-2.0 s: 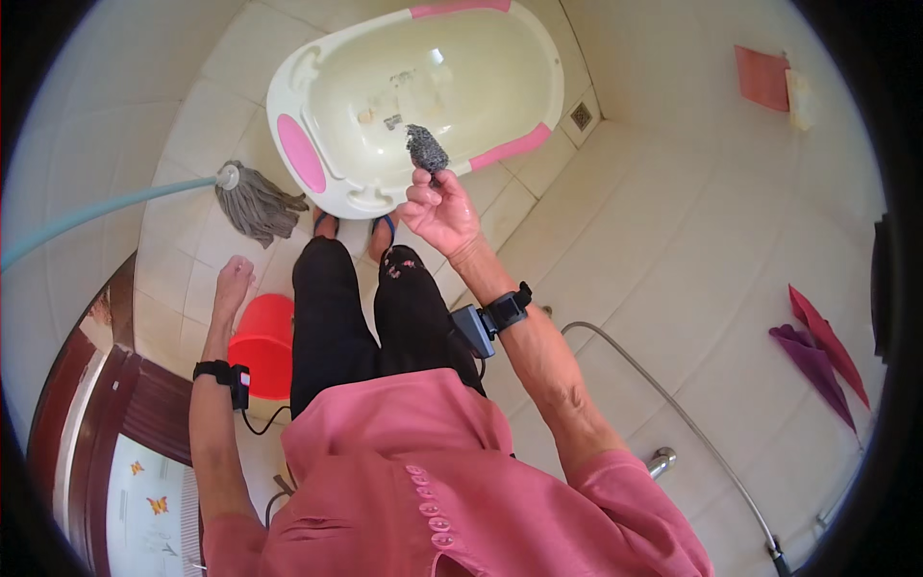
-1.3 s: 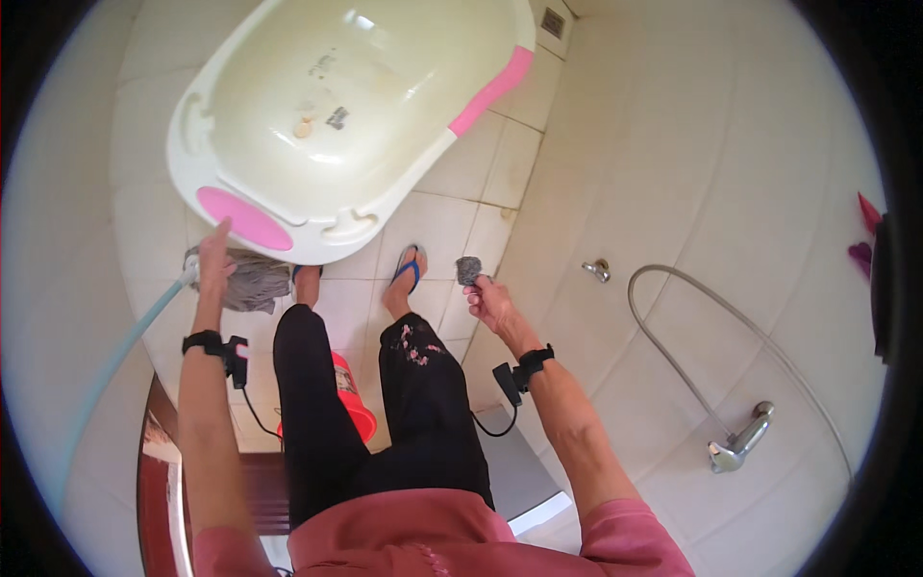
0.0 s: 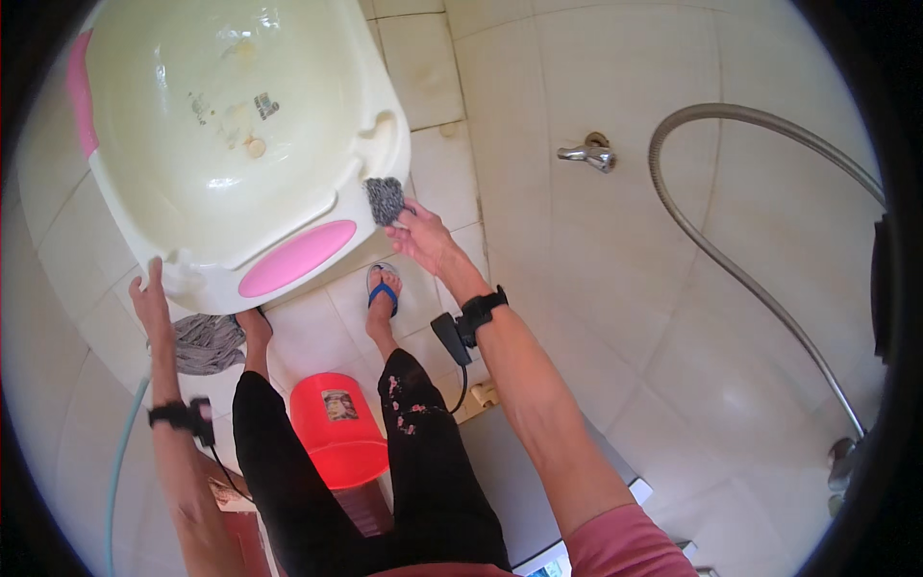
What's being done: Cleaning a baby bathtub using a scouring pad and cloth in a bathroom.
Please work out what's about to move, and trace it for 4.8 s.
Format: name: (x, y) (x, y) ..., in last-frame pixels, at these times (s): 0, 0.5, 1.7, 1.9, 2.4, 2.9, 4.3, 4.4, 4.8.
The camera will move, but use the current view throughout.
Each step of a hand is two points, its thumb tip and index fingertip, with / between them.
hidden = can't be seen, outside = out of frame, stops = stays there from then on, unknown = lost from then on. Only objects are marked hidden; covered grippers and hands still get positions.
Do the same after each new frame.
white and pink baby bathtub: (245, 113) (288, 125) (356, 132) (356, 132) (356, 132) (365, 135) (338, 126) (344, 124) (345, 119)
steel wool scouring pad: (384, 199) (421, 233) (356, 197) (356, 197) (356, 197) (356, 197) (385, 149) (383, 107) (347, 187)
chrome tap handle: (601, 157) (601, 157) (601, 157) (604, 165) (603, 168) (600, 166) (622, 160) stops
left hand: (154, 263)/(139, 270) (218, 263)/(219, 268) (273, 333)/(255, 316) (260, 344)/(245, 330) (280, 351)/(267, 341) (353, 339)/(334, 322) (227, 140)/(226, 159) (231, 133)/(231, 150) (226, 126)/(226, 147)
right hand: (398, 213)/(391, 202) (430, 239)/(422, 224) (583, 185)/(574, 186) (590, 145)/(577, 169) (586, 160)/(592, 172) (574, 154)/(585, 161) (415, 173)/(428, 166) (411, 125)/(424, 123) (375, 219)/(380, 208)

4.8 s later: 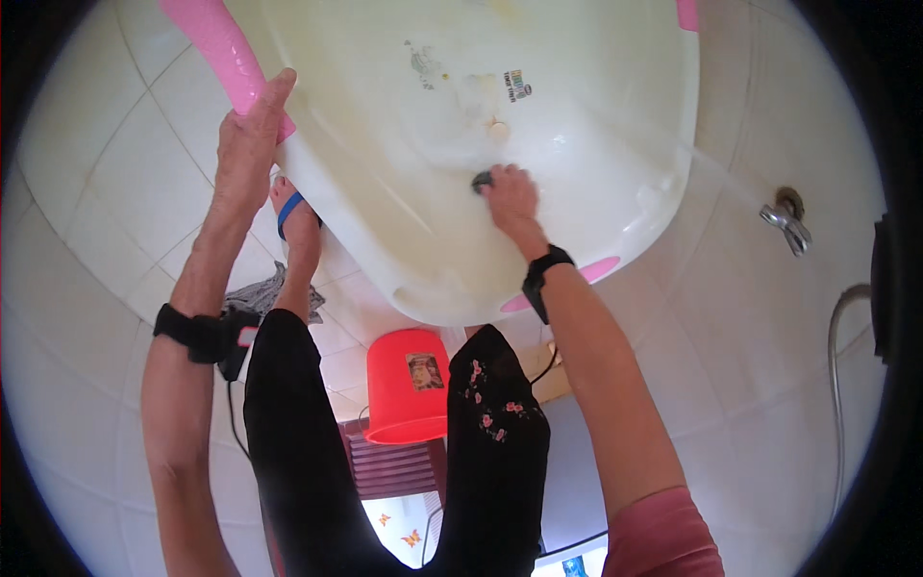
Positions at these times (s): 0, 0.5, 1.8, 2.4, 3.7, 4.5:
white and pink baby bathtub: (469, 72) (487, 72) (499, 67) (507, 65) (712, 109) (712, 109)
steel wool scouring pad: (485, 182) (528, 250) (669, 289) (675, 288) (722, 295) (750, 291)
chrome tap handle: (796, 237) (796, 237) (796, 237) (796, 237) (821, 217) hidden
left hand: (289, 83)/(292, 109) (293, 62)/(292, 90) (337, 132)/(334, 148) (342, 124)/(336, 138) (817, 241)/(821, 190) (803, 206)/(807, 195)
right hand: (484, 189)/(491, 175) (505, 219)/(515, 218) (602, 249)/(612, 246) (611, 235)/(616, 241) (632, 246)/(636, 246) (650, 226)/(654, 223)

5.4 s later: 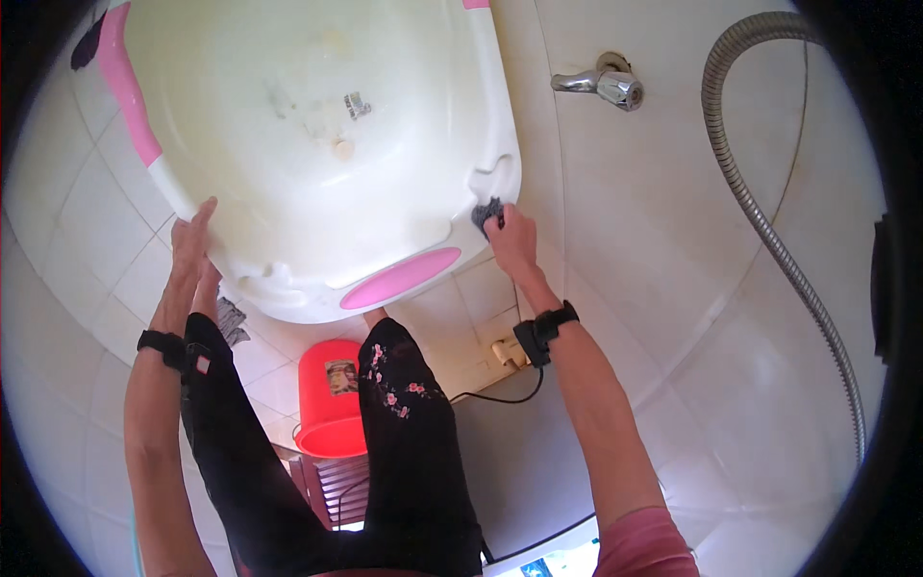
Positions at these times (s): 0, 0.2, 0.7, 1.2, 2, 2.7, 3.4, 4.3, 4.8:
white and pink baby bathtub: (314, 104) (330, 100) (333, 108) (341, 116) (333, 110) (326, 103) (317, 101) (334, 100) (330, 84)
steel wool scouring pad: (487, 215) (471, 216) (497, 209) (453, 222) (390, 220) (275, 223) (433, 176) (317, 248) (531, 176)
left hand: (212, 199)/(212, 200) (220, 194)/(221, 203) (215, 191)/(213, 201) (233, 193)/(233, 199) (234, 194)/(224, 193) (231, 201)/(227, 201) (225, 205)/(225, 203) (234, 192)/(224, 184) (224, 189)/(230, 201)
right hand: (491, 216)/(499, 219) (466, 225)/(477, 224) (495, 213)/(506, 212) (465, 199)/(461, 192) (395, 217)/(399, 207) (297, 219)/(301, 221) (435, 174)/(437, 171) (332, 246)/(334, 238) (545, 188)/(545, 184)

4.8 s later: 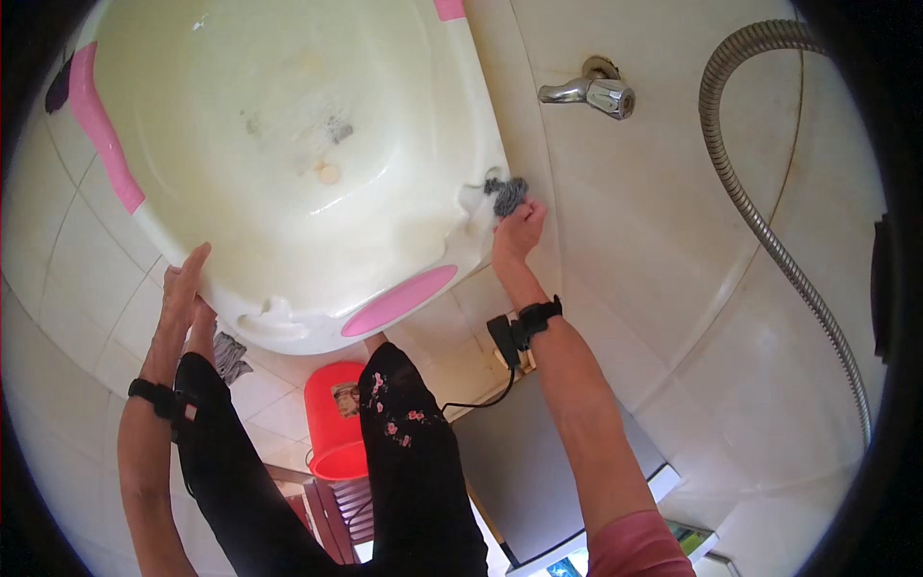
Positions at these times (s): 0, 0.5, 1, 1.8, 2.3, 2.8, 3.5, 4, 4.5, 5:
white and pink baby bathtub: (296, 127) (297, 123) (288, 129) (279, 131) (287, 136) (296, 95) (296, 95) (296, 95) (296, 95) (256, 121)
steel wool scouring pad: (508, 195) (480, 74) (487, 117) (321, 281) (231, 290) (131, 131) (102, 106) (118, 173) (228, 228) (322, 270)
left hand: (205, 245)/(213, 254) (212, 249)/(213, 248) (205, 252)/(211, 260) (165, 239)/(165, 223) (157, 195)/(173, 202) (97, 223)/(132, 227) (94, 183)/(131, 185) (72, 178)/(111, 181) (62, 161)/(95, 164) (100, 182)/(108, 197)
right hand: (523, 205)/(522, 201) (489, 78)/(498, 74) (496, 120)/(502, 115) (335, 275)/(330, 261) (238, 286)/(235, 270) (142, 127)/(139, 118) (102, 70)/(99, 59) (114, 155)/(128, 148) (126, 209)/(132, 197) (313, 249)/(333, 259)

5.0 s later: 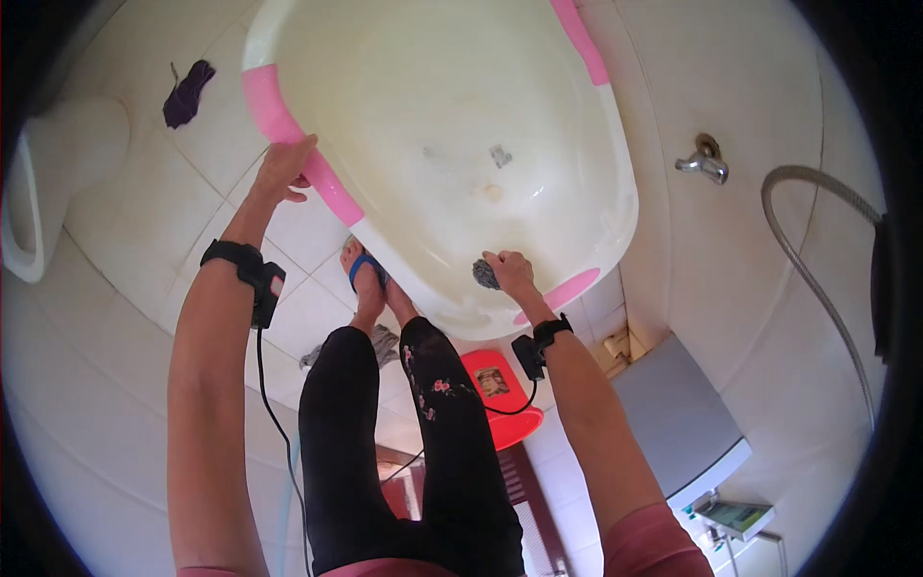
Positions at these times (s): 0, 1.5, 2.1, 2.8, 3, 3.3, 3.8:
white and pink baby bathtub: (450, 141) (427, 164) (434, 161) (425, 166) (431, 166) (428, 160) (433, 154)
steel wool scouring pad: (486, 273) (384, 237) (410, 282) (384, 257) (303, 123) (374, 244) (309, 12)
left hand: (318, 137)/(312, 155) (308, 169)/(307, 191) (280, 84)/(280, 96) (279, 132)/(282, 139) (271, 116)/(281, 128) (250, 88)/(271, 96) (242, 104)/(279, 114)
right hand: (485, 254)/(495, 266) (388, 231)/(390, 235) (416, 277)/(416, 276) (384, 245)/(391, 248) (313, 118)/(318, 127) (379, 235)/(384, 240) (312, 13)/(317, 1)

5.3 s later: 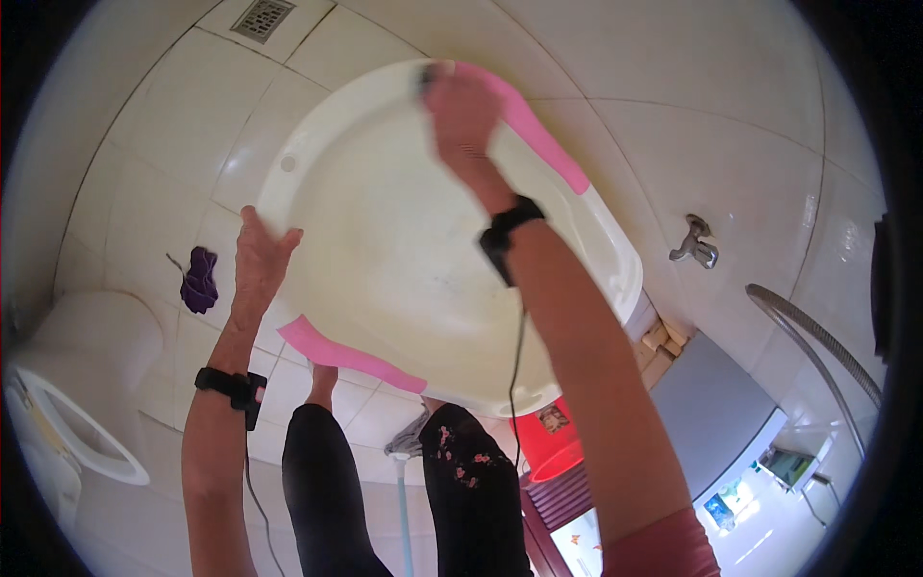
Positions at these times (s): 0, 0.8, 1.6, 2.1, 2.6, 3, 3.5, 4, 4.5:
steel wool scouring pad: (430, 82) (571, 155) (578, 158) (557, 293) (430, 157) (438, 308) (328, 302) (300, 256) (320, 189)
left hand: (295, 233)/(265, 219) (268, 219)/(240, 211) (267, 213)/(233, 206) (276, 225)/(241, 215) (295, 230)/(264, 221) (298, 227)/(270, 221) (300, 218)/(278, 215) (266, 193)/(276, 217) (255, 196)/(265, 209)
right hand: (435, 87)/(445, 84) (583, 169)/(581, 172) (579, 163)/(583, 166) (565, 292)/(573, 292) (412, 172)/(420, 164) (441, 317)/(441, 305) (344, 293)/(350, 292) (312, 263)/(315, 262) (336, 186)/(328, 202)

